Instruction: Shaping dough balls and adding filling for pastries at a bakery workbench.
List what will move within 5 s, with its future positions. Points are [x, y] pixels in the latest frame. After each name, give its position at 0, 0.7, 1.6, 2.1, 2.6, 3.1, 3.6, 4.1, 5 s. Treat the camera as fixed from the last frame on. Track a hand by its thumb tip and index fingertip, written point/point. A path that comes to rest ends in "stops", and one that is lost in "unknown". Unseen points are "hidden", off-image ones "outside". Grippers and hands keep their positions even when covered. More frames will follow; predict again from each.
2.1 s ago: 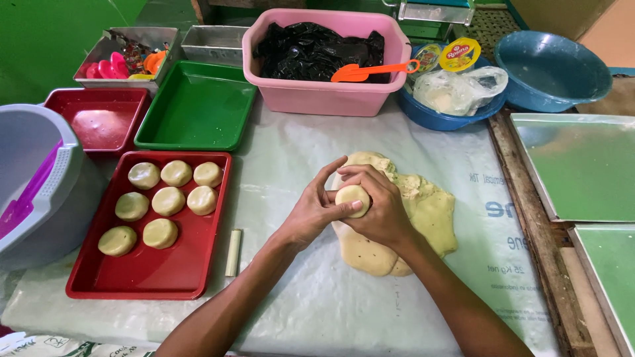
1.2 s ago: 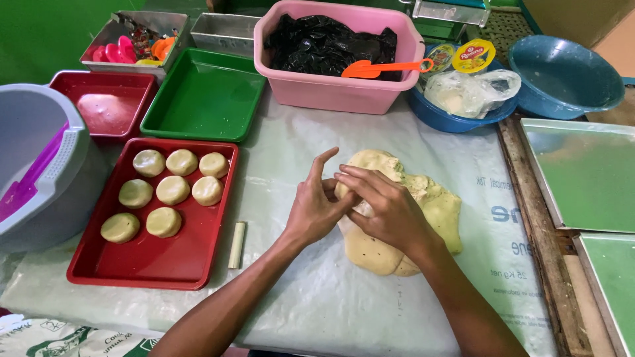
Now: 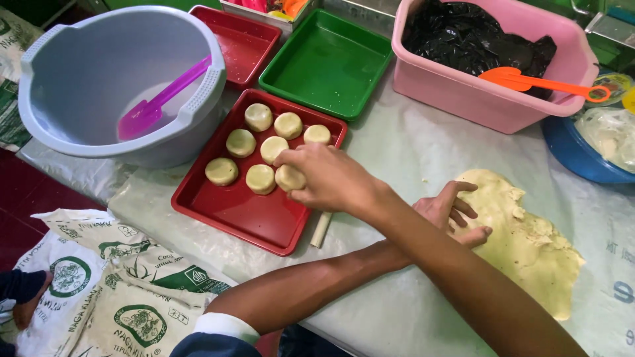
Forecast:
round pale dough ball: [290, 178] [293, 188] [310, 190] stops
pale hand-sized dough portion: hidden hidden hidden hidden hidden hidden [559, 208] [585, 228] [470, 200]
left hand: [486, 233]/[472, 189] [483, 236]/[471, 190] [480, 232]/[483, 217] [540, 218]/[544, 187] [563, 236]/[533, 190] [547, 226]/[519, 187] [544, 228]/[516, 189] [519, 196]/[515, 186] [487, 169]/[503, 183]
right hand: [293, 194]/[280, 168] [298, 202]/[292, 176] [528, 197]/[534, 182] [511, 203]/[524, 204] [510, 185]/[523, 196] [524, 180]/[533, 196] [545, 182]/[540, 213] [623, 193]/[605, 237] [564, 193]/[559, 195]

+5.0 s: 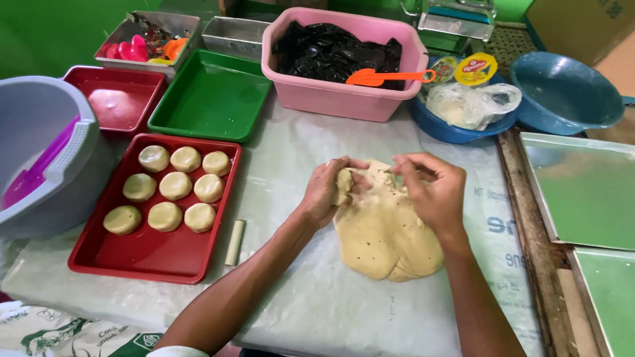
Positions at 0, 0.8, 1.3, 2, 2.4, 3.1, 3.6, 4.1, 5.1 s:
pale hand-sized dough portion: [343, 185] [353, 194] [357, 192] [360, 195] [357, 194] [360, 195] [362, 195] hidden hidden
left hand: [345, 156]/[364, 165] [356, 177]/[367, 203] [361, 180]/[370, 190] [370, 180]/[374, 191] [361, 165]/[373, 185] [370, 165]/[381, 185] [377, 185]/[384, 178] [370, 160]/[360, 201] [330, 155]/[395, 169]
right hand: [398, 160]/[396, 162] [383, 184]/[377, 172] [391, 183]/[382, 177] [393, 186]/[383, 179] [396, 187]/[388, 182] [375, 198]/[367, 161] [372, 207]/[365, 164] [410, 173]/[409, 156] [392, 183]/[376, 195]

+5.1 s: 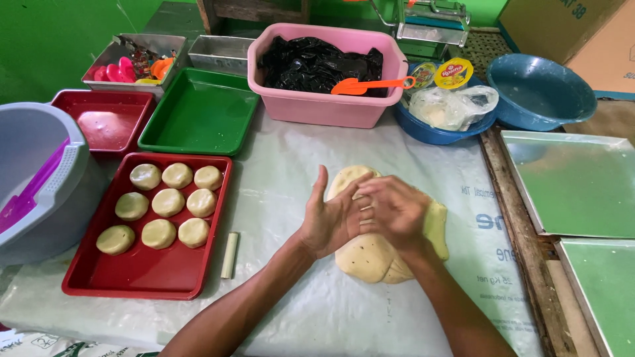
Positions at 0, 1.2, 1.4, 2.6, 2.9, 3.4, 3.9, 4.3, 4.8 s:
pale hand-sized dough portion: hidden [332, 191] [332, 195] [331, 196] [337, 201] [347, 204] [341, 203] stops
left hand: [314, 162]/[378, 171] [351, 174]/[353, 185] [355, 175]/[341, 204] [350, 182]/[343, 201] [340, 176]/[348, 199] [348, 192]/[362, 190] [345, 179]/[359, 193] stops
right hand: [375, 185]/[361, 198] [389, 168]/[380, 142] [393, 162]/[380, 166] [381, 188]/[375, 185] [383, 173]/[382, 170] [376, 188]/[370, 182] [376, 187]/[374, 186] [419, 192]/[418, 185] [410, 226]/[418, 221]

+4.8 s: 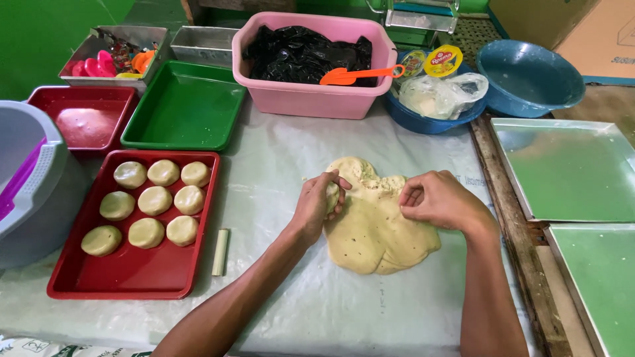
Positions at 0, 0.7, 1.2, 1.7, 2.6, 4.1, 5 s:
pale hand-sized dough portion: [332, 196] [332, 196] [330, 196] [330, 195] [330, 193] [372, 201] [337, 171]
left hand: [336, 171]/[349, 187] [333, 170]/[349, 187] [333, 170]/[349, 186] [296, 153]/[352, 157] [283, 166]/[322, 134] [381, 203]/[387, 179] [349, 167]/[345, 165]
right hand: [401, 217]/[409, 211] [374, 195]/[370, 181] [375, 193]/[369, 189] [314, 191]/[315, 172] [339, 170]/[335, 128] [414, 164]/[392, 123] [336, 181]/[341, 156]

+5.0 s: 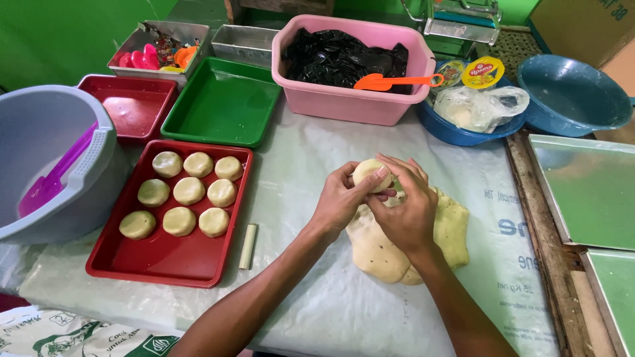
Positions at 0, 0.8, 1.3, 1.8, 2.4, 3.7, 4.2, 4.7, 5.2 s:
pale hand-sized dough portion: [371, 176] [382, 187] [393, 195] [394, 198] [383, 202] [366, 176] [372, 184] [379, 180] [382, 192]
left hand: [385, 172]/[378, 170] [385, 184]/[369, 157] [390, 206]/[375, 162] [391, 201]/[382, 157] [393, 199]/[376, 153] [357, 156]/[381, 158] [362, 152]/[388, 180] [389, 176]/[388, 187] [395, 200]/[392, 200]
right hand: [368, 186]/[377, 161] [362, 199]/[379, 161] [374, 190]/[383, 182] [362, 195]/[373, 180] [360, 208]/[362, 185] [362, 198]/[378, 160] [355, 206]/[369, 159] [373, 189]/[379, 159] [361, 204]/[368, 172]

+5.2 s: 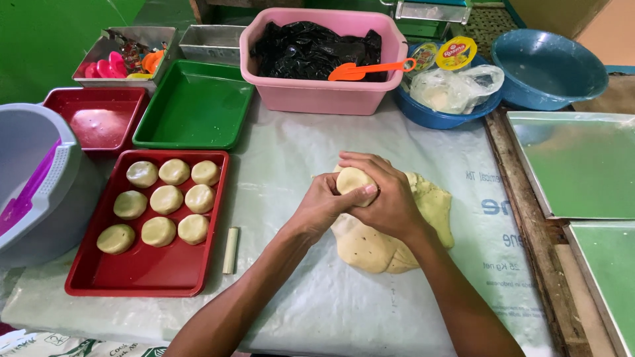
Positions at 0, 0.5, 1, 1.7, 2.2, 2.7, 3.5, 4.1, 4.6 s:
pale hand-sized dough portion: [356, 185] [359, 191] [344, 197] hidden hidden [376, 208] [322, 200] [333, 204] [373, 204]
left hand: [370, 192]/[368, 193] [372, 195]/[370, 189] [347, 160]/[363, 176] [319, 151]/[320, 196] [298, 150]/[357, 164] [316, 151]/[366, 162] [280, 164]/[300, 118] [316, 183]/[316, 118] [391, 266]/[363, 148]
right hand: [336, 199]/[339, 166] [338, 197]/[346, 178] [327, 207]/[353, 140] [321, 212]/[324, 175] [315, 205]/[318, 174] [357, 184]/[358, 209] [315, 204]/[329, 166] [345, 182]/[324, 158] [399, 163]/[369, 136]

